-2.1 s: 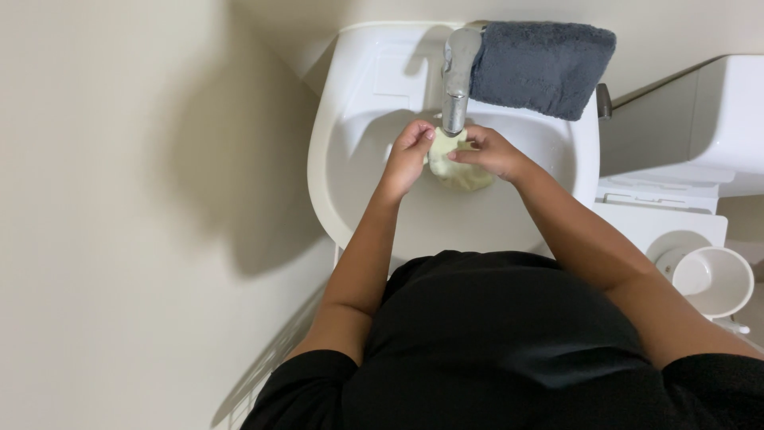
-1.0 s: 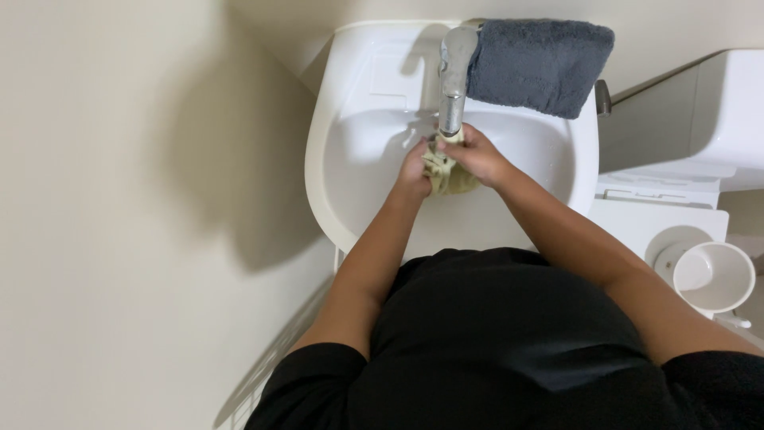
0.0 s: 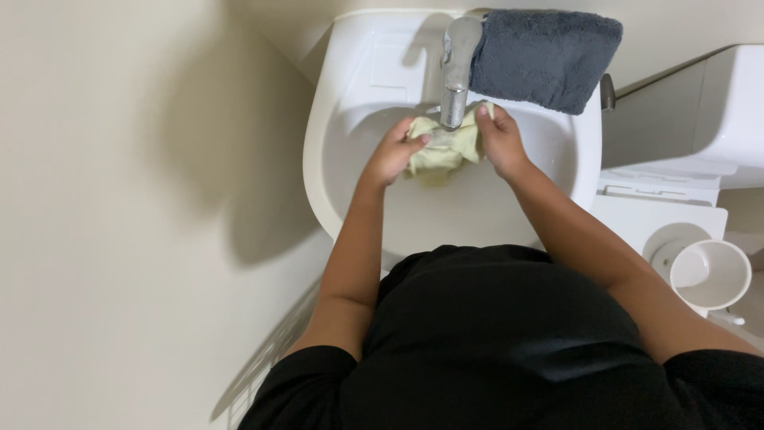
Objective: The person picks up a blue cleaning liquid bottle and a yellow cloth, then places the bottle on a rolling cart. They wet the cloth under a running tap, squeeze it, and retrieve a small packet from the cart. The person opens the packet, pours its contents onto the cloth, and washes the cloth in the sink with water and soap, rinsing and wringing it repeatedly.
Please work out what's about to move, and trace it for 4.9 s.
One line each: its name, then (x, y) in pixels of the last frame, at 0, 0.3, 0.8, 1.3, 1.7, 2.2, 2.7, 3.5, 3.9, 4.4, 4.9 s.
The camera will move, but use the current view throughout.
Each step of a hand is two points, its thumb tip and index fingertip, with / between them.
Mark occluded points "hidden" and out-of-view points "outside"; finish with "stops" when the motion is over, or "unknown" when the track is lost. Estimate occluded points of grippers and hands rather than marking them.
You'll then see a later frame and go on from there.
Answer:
yellow cloth: (444, 148) (424, 161) (440, 161) (446, 163) (454, 186) stops
chrome tap lever: (460, 45) (460, 45) (460, 45) (460, 45) (460, 45) (460, 45) (469, 30) outside outside hidden hidden
left hand: (434, 137)/(430, 122) (409, 147)/(412, 131) (414, 158)/(386, 143) (408, 171)/(388, 146) (444, 136)/(447, 130) (449, 127)/(453, 130) (445, 127)/(447, 122) (424, 137)/(417, 135) (393, 181)/(385, 172) (393, 304)/(396, 299) (349, 416)/(351, 408)
right hand: (484, 107)/(473, 117) (485, 124)/(487, 129) (470, 178)/(484, 160) (484, 178)/(491, 164) (444, 132)/(442, 132) (466, 119)/(471, 71) (461, 126)/(464, 74) (446, 154)/(452, 132) (428, 169)/(429, 150) (403, 318)/(414, 320) (361, 425)/(368, 422)

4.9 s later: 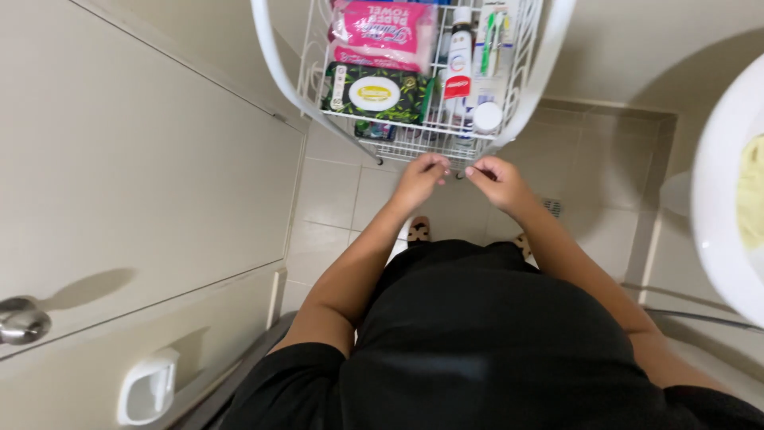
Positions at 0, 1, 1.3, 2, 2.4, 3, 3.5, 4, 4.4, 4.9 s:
small white printed packet: hidden hidden hidden hidden hidden hidden hidden hidden outside (456, 116)
left hand: (444, 164)/(448, 164) (392, 184)/(396, 183) (389, 181)/(393, 179) (377, 176)/(382, 178) (393, 148)/(397, 152) (404, 63)/(407, 62) (409, 40)/(411, 40) (411, 32)/(414, 30) (411, 21)/(405, 9) (457, 116)/(457, 108)
right hand: (468, 172)/(470, 179) (445, 205)/(449, 202) (435, 191)/(441, 191) (411, 192)/(419, 192) (420, 160)/(426, 161) (427, 68)/(428, 65) outside outside outside (485, 115)/(473, 108)

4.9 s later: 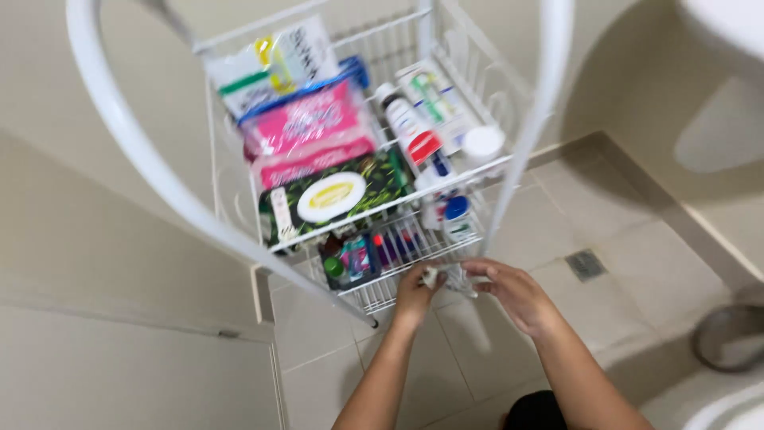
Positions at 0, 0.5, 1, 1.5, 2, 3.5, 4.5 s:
small white printed packet: (450, 279) (755, 379) outside outside outside outside outside
left hand: (446, 276)/(441, 268) (714, 385)/(687, 380) outside outside outside outside outside
right hand: (489, 269)/(468, 266) outside outside outside outside outside outside

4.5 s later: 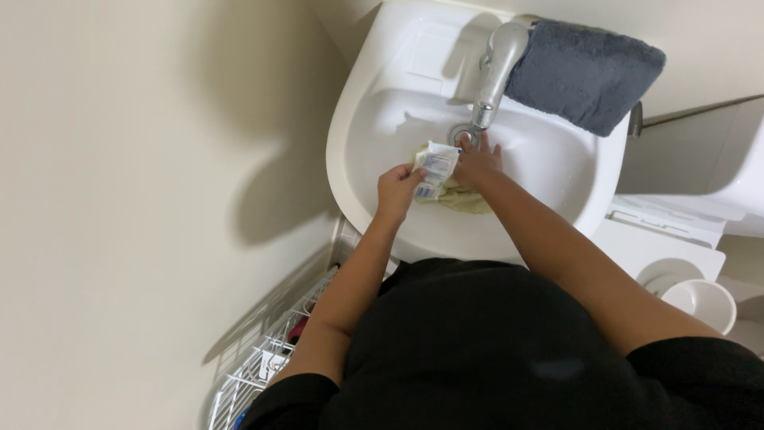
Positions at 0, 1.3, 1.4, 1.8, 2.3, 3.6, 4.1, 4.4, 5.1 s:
small white printed packet: (434, 170) (428, 181) (429, 181) (429, 174) (435, 170) (452, 178) (457, 179) (478, 170) (507, 140)
chrome tap lever: (501, 57) (501, 57) (501, 57) (501, 57) (501, 57) (464, 53) (469, 60) stops
round metal drain stopper: (463, 137) (455, 141) (456, 141) (456, 135) (441, 140) stops
left hand: (427, 172)/(423, 169) (422, 178)/(419, 179) (421, 181)/(419, 183) (424, 173)/(420, 170) (426, 170)/(422, 169) (438, 176)/(445, 173) (442, 176)/(448, 175) (469, 165)/(469, 165) (487, 154)/(495, 157)
right hand: (451, 167)/(456, 143) (455, 163)/(457, 143) (456, 163)/(457, 144) (457, 162)/(458, 138) (488, 124)/(470, 133) (472, 63)/(461, 79) (485, 82)/(472, 97) (472, 181)/(488, 178) (510, 155)/(519, 132)

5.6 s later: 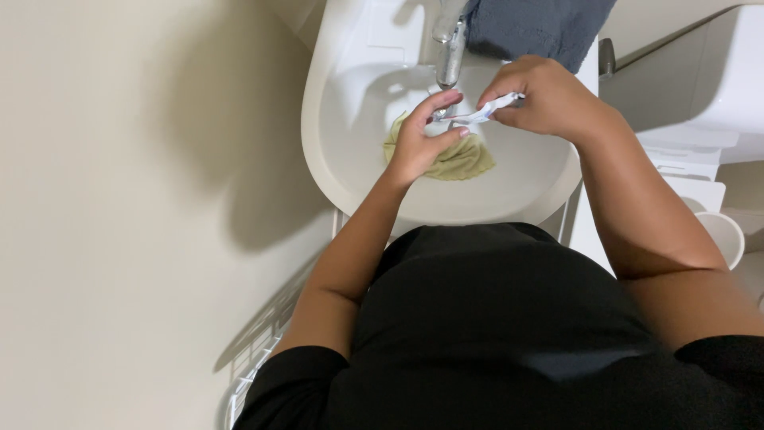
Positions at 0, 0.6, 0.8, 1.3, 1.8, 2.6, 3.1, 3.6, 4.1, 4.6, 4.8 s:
small white printed packet: (483, 111) (464, 103) (467, 98) (467, 103) (471, 106) (473, 99) (466, 103) (469, 89) (466, 88) (458, 98) (460, 95)
left hand: (463, 135)/(456, 93) (459, 117)/(456, 105) (455, 116)/(453, 99) (461, 120)/(461, 105) (452, 117)/(459, 103) (452, 115)/(453, 101) (448, 115)/(450, 105) (444, 111)/(442, 96) (441, 109)/(443, 92) (436, 113)/(435, 95) (435, 110)/(430, 95)
right hand: (502, 118)/(483, 106) (485, 111)/(486, 92) (486, 106)/(478, 88) (478, 110)/(473, 94) (483, 112)/(468, 96) (486, 105)/(476, 90) (471, 115)/(469, 99) (476, 108)/(486, 61) (470, 103)/(477, 76) (469, 102)/(468, 88) (468, 100)/(472, 84)

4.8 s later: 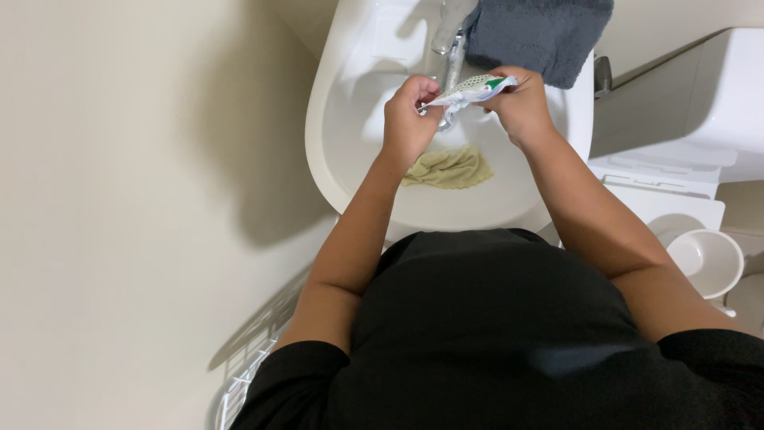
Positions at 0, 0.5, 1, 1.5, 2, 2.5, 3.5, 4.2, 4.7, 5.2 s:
small white printed packet: (467, 93) (466, 93) (461, 93) (478, 92) (463, 97) (430, 113) (342, 270) (358, 420) outside outside
left hand: (442, 108)/(438, 92) (450, 113)/(445, 102) (434, 111)/(434, 101) (422, 94)/(426, 91) (459, 134)/(443, 112) (422, 128)/(417, 124) (338, 283)/(334, 285) outside outside outside
right hand: (475, 99)/(479, 84) (474, 100)/(471, 91) (468, 97)/(468, 87) (491, 96)/(485, 111) (476, 104)/(465, 114) (427, 126)/(421, 145) (355, 246)/(354, 241) (369, 402)/(366, 393) outside outside

